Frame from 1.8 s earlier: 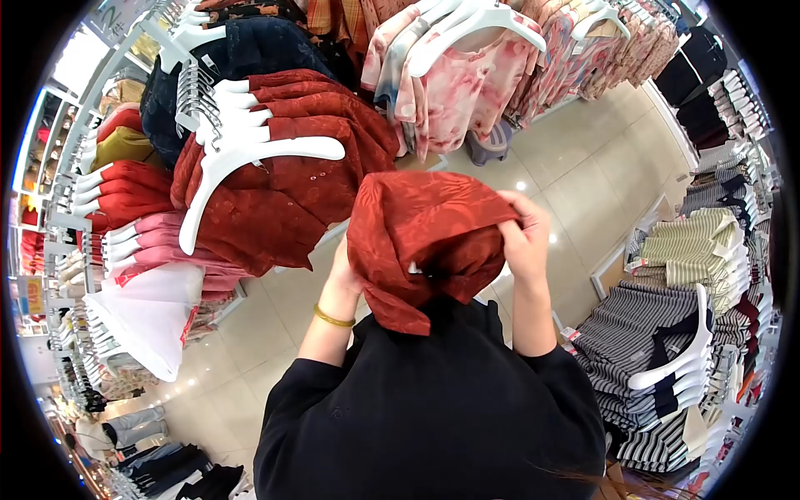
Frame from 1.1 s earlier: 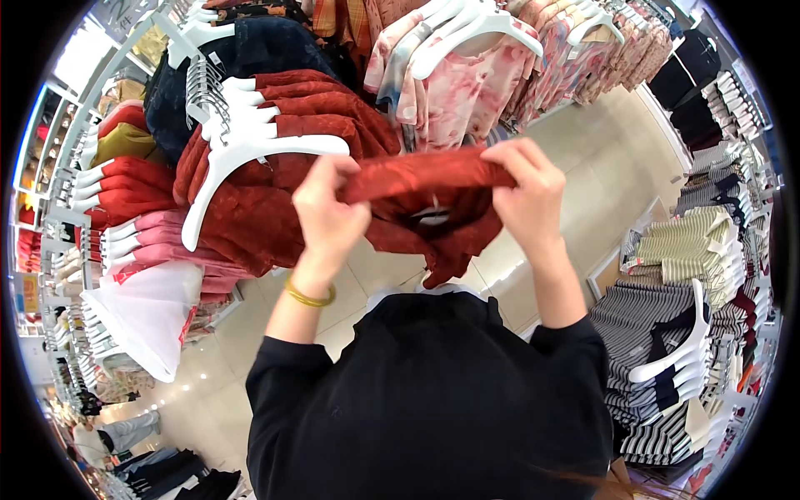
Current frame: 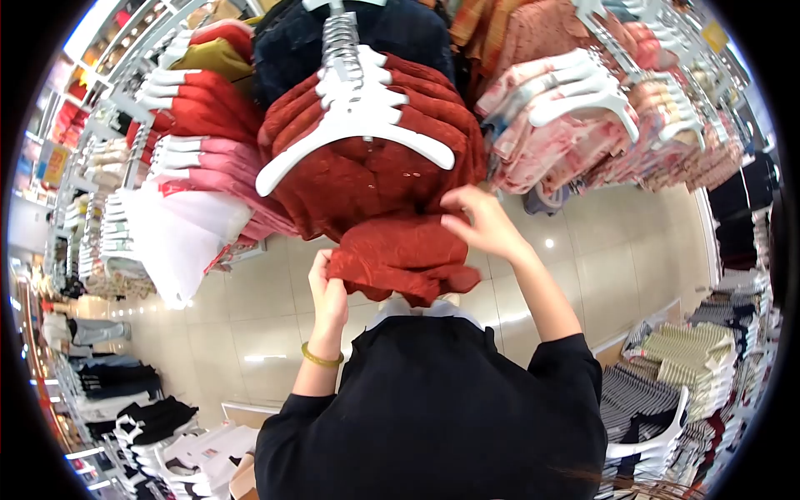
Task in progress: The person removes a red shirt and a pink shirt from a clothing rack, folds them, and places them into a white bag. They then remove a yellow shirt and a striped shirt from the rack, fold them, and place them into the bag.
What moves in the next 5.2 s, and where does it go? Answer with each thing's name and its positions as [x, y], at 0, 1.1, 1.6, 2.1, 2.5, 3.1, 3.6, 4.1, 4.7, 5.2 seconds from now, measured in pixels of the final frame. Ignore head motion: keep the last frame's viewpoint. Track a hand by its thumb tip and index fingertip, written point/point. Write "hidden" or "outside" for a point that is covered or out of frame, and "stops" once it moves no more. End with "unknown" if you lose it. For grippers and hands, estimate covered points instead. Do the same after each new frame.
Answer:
rust-red collared shirt: [400, 259] [285, 291] [304, 250] [330, 266] [352, 285] [335, 269] [333, 254] [359, 273] [361, 251] [363, 212]
white plastic hanger: [354, 127] [351, 105] [405, 284] [374, 308] [403, 327] [357, 266] [298, 227] [324, 247] [354, 212] [360, 133]
left hand: [340, 261]/[342, 255] [234, 283]/[231, 285] [262, 246]/[252, 259] [341, 281]/[327, 273] [317, 275]/[323, 267] [265, 249]/[268, 237] [236, 236]/[237, 224] [285, 243]/[276, 235] [273, 232]/[271, 216] [286, 213]/[278, 207]
right hand: [447, 223]/[448, 204] [392, 184]/[406, 187] [419, 319]/[423, 305] [399, 318]/[398, 309] [406, 329]/[403, 315] [427, 284]/[426, 277] [426, 296]/[426, 290] [442, 287]/[443, 246] [437, 225]/[440, 210] [419, 155]/[423, 137]

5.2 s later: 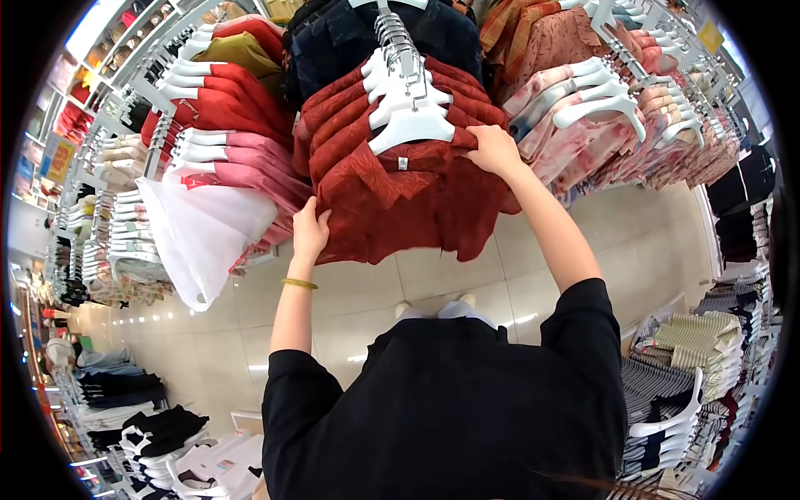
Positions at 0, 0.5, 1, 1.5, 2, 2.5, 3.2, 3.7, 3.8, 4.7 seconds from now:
rust-red collared shirt: [406, 206] [408, 198] [407, 198] [405, 197] [389, 190] [395, 186] stops
pink tie-dye shirt: hidden hidden hidden hidden hidden hidden [230, 250] [180, 241] [169, 238] [179, 313]
white plastic bag: [202, 235] [202, 235] [202, 235] [202, 235] [202, 235] [202, 235] [194, 215] [201, 217] [204, 215] [212, 214]
left hand: [327, 207]/[319, 201] [345, 237]/[336, 231] [354, 225]/[350, 221] [358, 234]/[354, 226] [334, 316]/[334, 315] [250, 318]/[247, 315] [180, 255]/[174, 250] [176, 254]/[169, 248] [178, 255]/[173, 248] [166, 307]/[174, 301]
right hand: [464, 151]/[467, 135] [479, 169]/[480, 151] [493, 150]/[491, 155] [488, 151]/[493, 154] [472, 156]/[478, 158] [328, 283]/[325, 284] [220, 225]/[212, 209] [187, 231]/[181, 226] [169, 236]/[173, 229] [190, 313]/[194, 308]

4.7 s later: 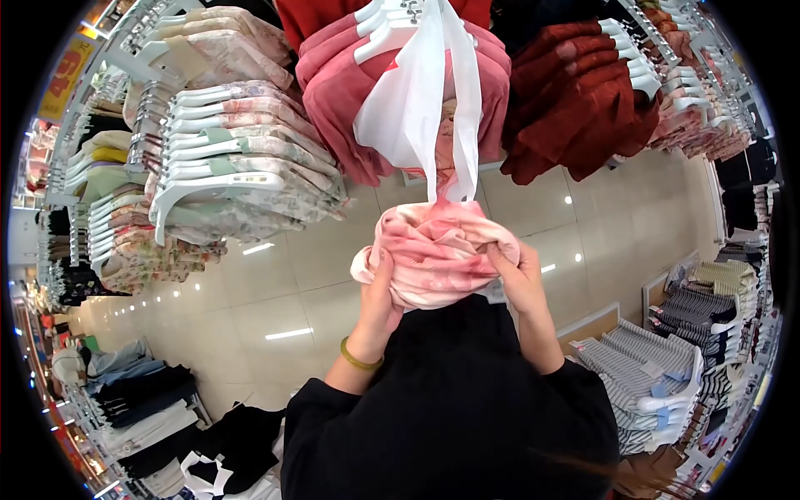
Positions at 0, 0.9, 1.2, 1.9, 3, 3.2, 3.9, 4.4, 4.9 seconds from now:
pink tie-dye shirt: [435, 254] [534, 360] [545, 374] [607, 289] [678, 255] [705, 250] [698, 214] [711, 173] [706, 146]
left hand: [387, 250]/[394, 237] [502, 374]/[492, 351] [507, 380]/[513, 355] [557, 272]/[563, 257] [682, 245]/[682, 254] [705, 238]/[704, 248] [725, 195]/[722, 204] [703, 173]/[707, 161] [691, 140]/[694, 141]
right hand: [488, 245]/[479, 237] [581, 382]/[571, 359] [592, 376]/[586, 358] [651, 306]/[646, 290] [685, 258]/[678, 256] [688, 261]/[690, 260] [682, 248]/[685, 243] [712, 167]/[709, 166] [719, 156]/[717, 150]

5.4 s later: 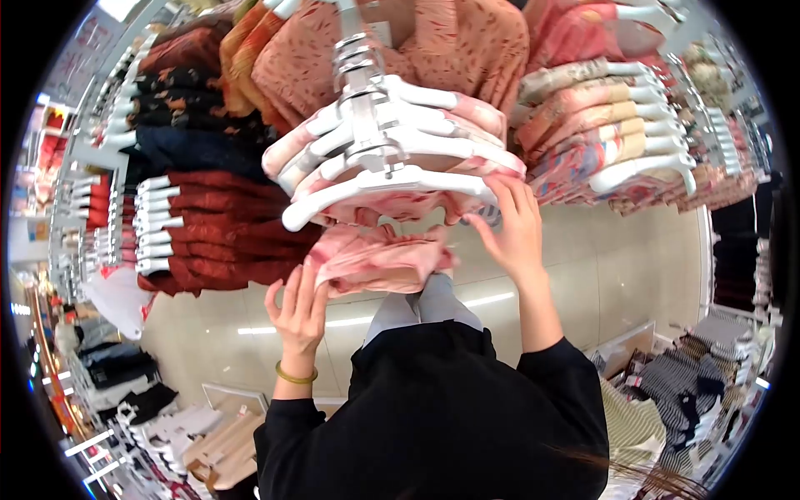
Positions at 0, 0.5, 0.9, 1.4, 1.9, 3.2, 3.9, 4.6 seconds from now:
pink tie-dye shirt: [379, 260] [251, 299] [262, 303] [255, 307] [257, 301] [297, 317] [306, 311] [316, 313]
white plastic hanger: [390, 181] [392, 189] [429, 185] [366, 292] [327, 272] [317, 306] [281, 299] [284, 297]
left hand: [323, 287]/[322, 281] [214, 313]/[214, 290] [216, 321]/[215, 294] [228, 320]/[214, 281] [245, 301]/[225, 277] [237, 331]/[217, 306] [238, 325]/[214, 303] [240, 316]/[225, 297]
right hand: [474, 214]/[489, 179] [453, 219]/[464, 204] [468, 232]/[483, 223] [405, 299]/[412, 287] [356, 290]/[359, 277] [358, 293]/[336, 273] [422, 315]/[430, 302] [441, 302]/[440, 295]

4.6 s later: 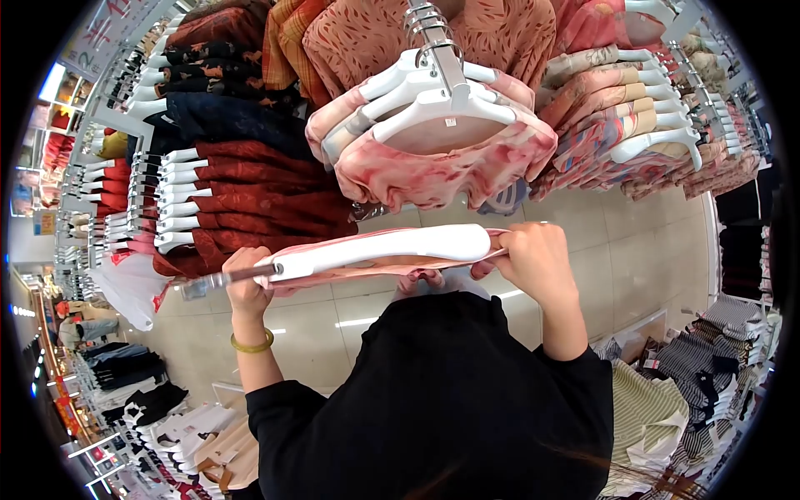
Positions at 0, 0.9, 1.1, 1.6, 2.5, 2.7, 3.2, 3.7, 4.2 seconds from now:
pink tie-dye shirt: [381, 260] [410, 231] [412, 239] [427, 216] [438, 187] [441, 183] [403, 199] stops
white plastic hanger: [338, 252] [384, 218] [407, 213] [463, 157] [445, 137] stops
left hand: [288, 272]/[268, 255] [344, 244]/[323, 218] [360, 235]/[341, 210] [333, 207]/[322, 176] [366, 233]/[360, 223] [368, 273]/[362, 267] [368, 371]/[372, 373] [305, 371]/[310, 370] [286, 376]/[291, 374]
right hand: [498, 253]/[497, 246] [476, 231]/[482, 218] [464, 228]/[469, 200] [529, 185]/[537, 154] [530, 174]/[540, 144] [534, 180]/[555, 162] [413, 276]/[409, 257] [294, 351]/[290, 338] [231, 338]/[230, 331]

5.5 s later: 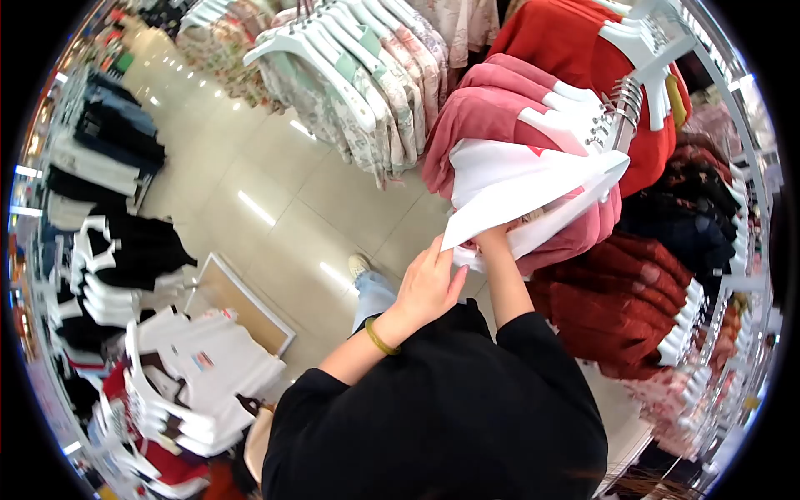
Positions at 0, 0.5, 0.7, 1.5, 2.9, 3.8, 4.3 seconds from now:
pink floral shirt: [525, 220] [528, 226] [604, 284] [443, 407] [419, 420] [416, 467] [430, 475]
left hand: [464, 270]/[454, 239] [426, 252]/[437, 217] [421, 250]/[436, 215] [440, 363]/[470, 353] [398, 366]/[413, 362] [396, 468]/[448, 448] [444, 462]/[436, 467]
right hand: [465, 213]/[481, 192] [544, 227]/[560, 220] [623, 341]/[659, 342] [456, 475]/[473, 477] [456, 460]/[464, 451] [407, 470]/[405, 469] [446, 481]/[456, 481]

